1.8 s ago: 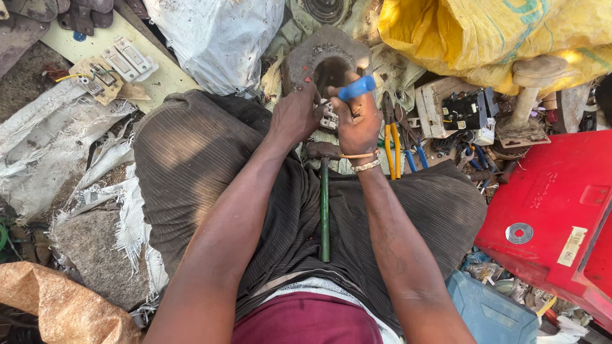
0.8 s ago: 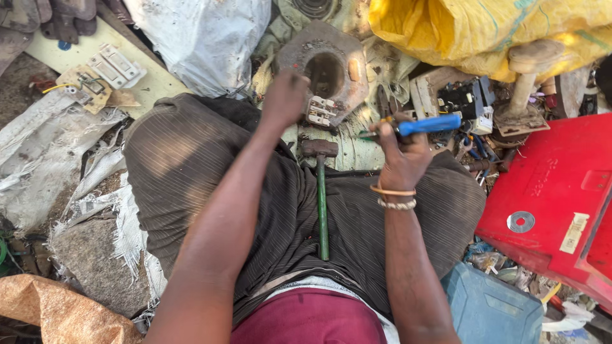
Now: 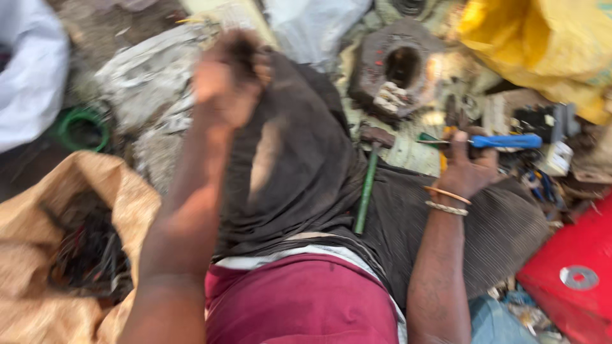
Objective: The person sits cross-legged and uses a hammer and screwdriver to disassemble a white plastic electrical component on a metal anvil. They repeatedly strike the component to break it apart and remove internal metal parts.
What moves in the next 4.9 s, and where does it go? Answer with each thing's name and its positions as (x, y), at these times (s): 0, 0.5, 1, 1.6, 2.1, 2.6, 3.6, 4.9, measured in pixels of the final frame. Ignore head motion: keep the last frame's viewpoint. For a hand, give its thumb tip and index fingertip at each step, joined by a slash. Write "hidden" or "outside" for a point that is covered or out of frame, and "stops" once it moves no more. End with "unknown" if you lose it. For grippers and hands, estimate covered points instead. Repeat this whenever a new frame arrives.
blue-handled screwdriver: (486, 141) (475, 149) (459, 153) (436, 106) (431, 96) (429, 94) (426, 95) (420, 97)
left hand: (223, 38)/(236, 46) (161, 73)/(155, 67) (391, 94)/(380, 87) (382, 119)/(399, 92) (383, 119)/(397, 97) (383, 119)/(396, 99) (381, 118)/(395, 100) (386, 106)/(392, 90)
right hand: (456, 132)/(468, 128) (454, 136)/(469, 131) (478, 143)/(461, 138) (437, 88)/(484, 75) (429, 85)/(460, 64) (431, 78)/(446, 72) (430, 85)/(445, 77) (403, 87)/(418, 92)

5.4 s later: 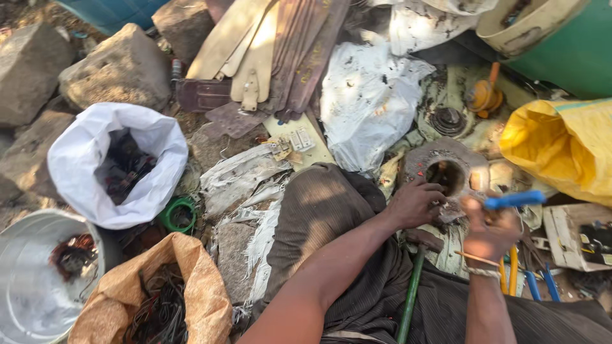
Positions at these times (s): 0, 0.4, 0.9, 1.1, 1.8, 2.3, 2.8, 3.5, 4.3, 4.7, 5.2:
blue-handled screwdriver: (499, 202) (464, 240) (467, 236) (467, 236) (467, 236) (467, 236) (467, 236) (467, 236) (473, 236) (479, 248) (506, 290)
white electrical component: (447, 207) (436, 218) (435, 215) (435, 214) (435, 210) (435, 210) (435, 210) (435, 207) (427, 184) (426, 188) (416, 201)
small metal screws and bits: hidden hidden hidden (464, 267) (513, 269) hidden hidden hidden hidden hidden hidden
left hand: (438, 212)/(443, 204) (433, 221)/(437, 214) (463, 230)/(468, 227) (459, 229)/(464, 226) (422, 183)/(415, 181) (427, 193)/(421, 187) (274, 195)/(266, 190) (435, 233)/(450, 197) (422, 171)/(438, 179) (420, 171)/(438, 181) (407, 187)/(428, 190)
right hand: (470, 205)/(480, 199) (458, 248)/(477, 246) (499, 244)/(458, 232) (498, 243)/(454, 229) (516, 251)/(505, 241) (449, 242)/(439, 231) (504, 300)/(496, 291) (515, 265)/(511, 259) (469, 235)/(489, 224) (485, 239)/(497, 228) (536, 298)/(526, 282)

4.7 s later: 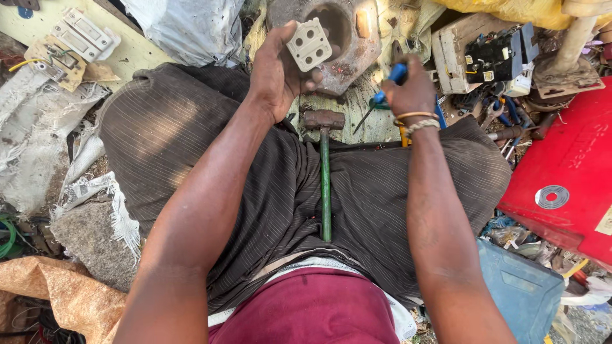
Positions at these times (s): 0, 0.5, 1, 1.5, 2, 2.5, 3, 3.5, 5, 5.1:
blue-handled screwdriver: (382, 94) (411, 137) (368, 133) (350, 141) (351, 145) (334, 140) (327, 141) (337, 120) (385, 158) (385, 158)
white electrical component: (309, 45) (299, 73) (262, 91) (262, 90) (260, 93) (264, 97) (264, 95) (276, 95) (325, 79) (324, 81)
green-handled hammer: (325, 167) (325, 167) (325, 167) (325, 167) (325, 167) (325, 167) (325, 167) (325, 167) (359, 167) (363, 155)
left hand: (288, 27)/(318, 33) (275, 65)/(307, 55) (239, 85)/(274, 74) (243, 85)/(278, 70) (244, 87)/(276, 72) (248, 78)/(281, 81) (259, 77)/(281, 80) (273, 76)/(292, 83) (328, 104)/(324, 64) (330, 103)/(325, 64)
right hand: (386, 86)/(396, 67) (438, 142)/(429, 126) (391, 144)/(374, 131) (374, 153)/(361, 142) (369, 157)/(360, 143) (341, 158)/(346, 137) (332, 154)/(338, 135) (343, 144)/(333, 122) (352, 161)/(364, 134) (351, 152)/(369, 122)

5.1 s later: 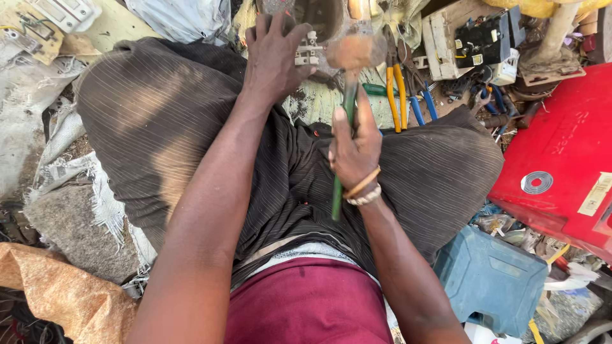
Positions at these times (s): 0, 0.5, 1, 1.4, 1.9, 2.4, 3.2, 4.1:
white electrical component: (306, 50) (300, 48) (304, 48) (306, 49) (310, 49) (302, 25) (312, 51) (311, 51)
green-handled hammer: (347, 117) (325, 105) (337, 108) (327, 152) (325, 160) (325, 160) (329, 150) (347, 111)
left hand: (312, 71)/(308, 29) (310, 71)/(307, 28) (309, 72)/(306, 27) (305, 73)/(310, 24) (290, 63)/(315, 22) (303, 55)/(297, 4) (311, 71)/(316, 27) (309, 74)/(312, 32)
right hand: (335, 117)/(352, 87) (325, 98)/(350, 72) (327, 100)/(347, 74) (319, 128)/(318, 118) (310, 81)/(332, 53) (303, 98)/(312, 88) (321, 123)/(319, 129) (335, 103)/(355, 80)

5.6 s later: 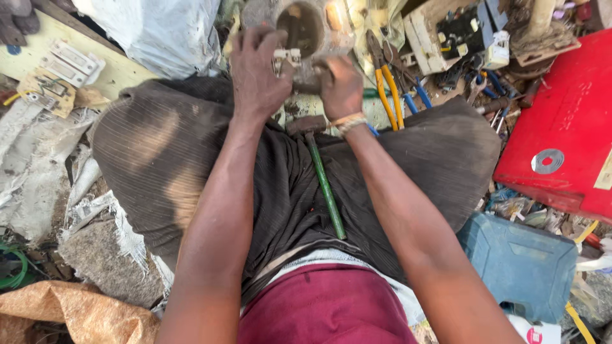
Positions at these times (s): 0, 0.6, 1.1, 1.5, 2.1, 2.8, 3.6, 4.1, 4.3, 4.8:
small metal terminal: hidden (337, 78) (340, 76) (339, 77) (355, 77) (371, 77) (359, 101) hidden hidden hidden
left hand: (290, 64)/(288, 37) (338, 85)/(340, 71) (342, 79)/(333, 78) (338, 73)/(331, 74) (309, 51)/(309, 69) (301, 110)/(293, 111) (310, 96)/(315, 93) (339, 103)/(326, 102) (311, 97)/(312, 96) outside
right hand: (317, 65)/(313, 63) (347, 86)/(343, 79) (350, 83)/(344, 78) (347, 83)/(342, 77) (356, 81)/(354, 75) (383, 81)/(376, 76) (363, 113)/(360, 76) (347, 128)/(343, 85) (339, 129)/(330, 90) (337, 92)/(328, 73)

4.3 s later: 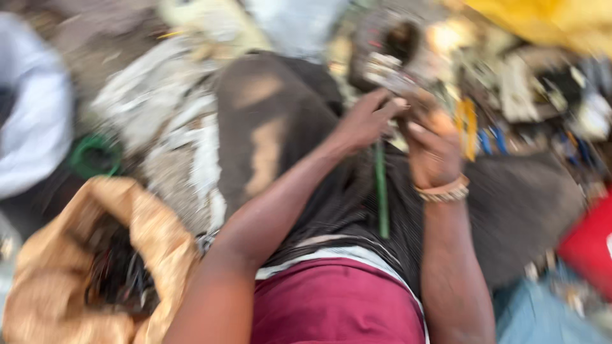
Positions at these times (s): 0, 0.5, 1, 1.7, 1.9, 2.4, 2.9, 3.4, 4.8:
white electrical component: (382, 69) (382, 69) (382, 69) (384, 63) (382, 72) (381, 69) (387, 67) (383, 72) (391, 54)
green-handled hammer: (381, 177) (381, 177) (379, 175) (376, 173) (372, 176) (387, 160) (403, 107) (401, 113) (364, 156)
left hand: (398, 99)/(398, 100) outside outside (380, 84)/(383, 42) (367, 88)/(389, 54) (380, 89)/(379, 52) (381, 87)/(383, 55) (380, 89)/(381, 55) (404, 67)/(398, 38)
right hand: (413, 132)/(418, 96) (420, 107)/(417, 89) (266, 63)/(284, 1) (368, 149)/(384, 143) (368, 152)/(388, 143) (377, 138)/(374, 144) (393, 110)/(414, 94) (397, 109)/(412, 96) (385, 96)/(416, 72)

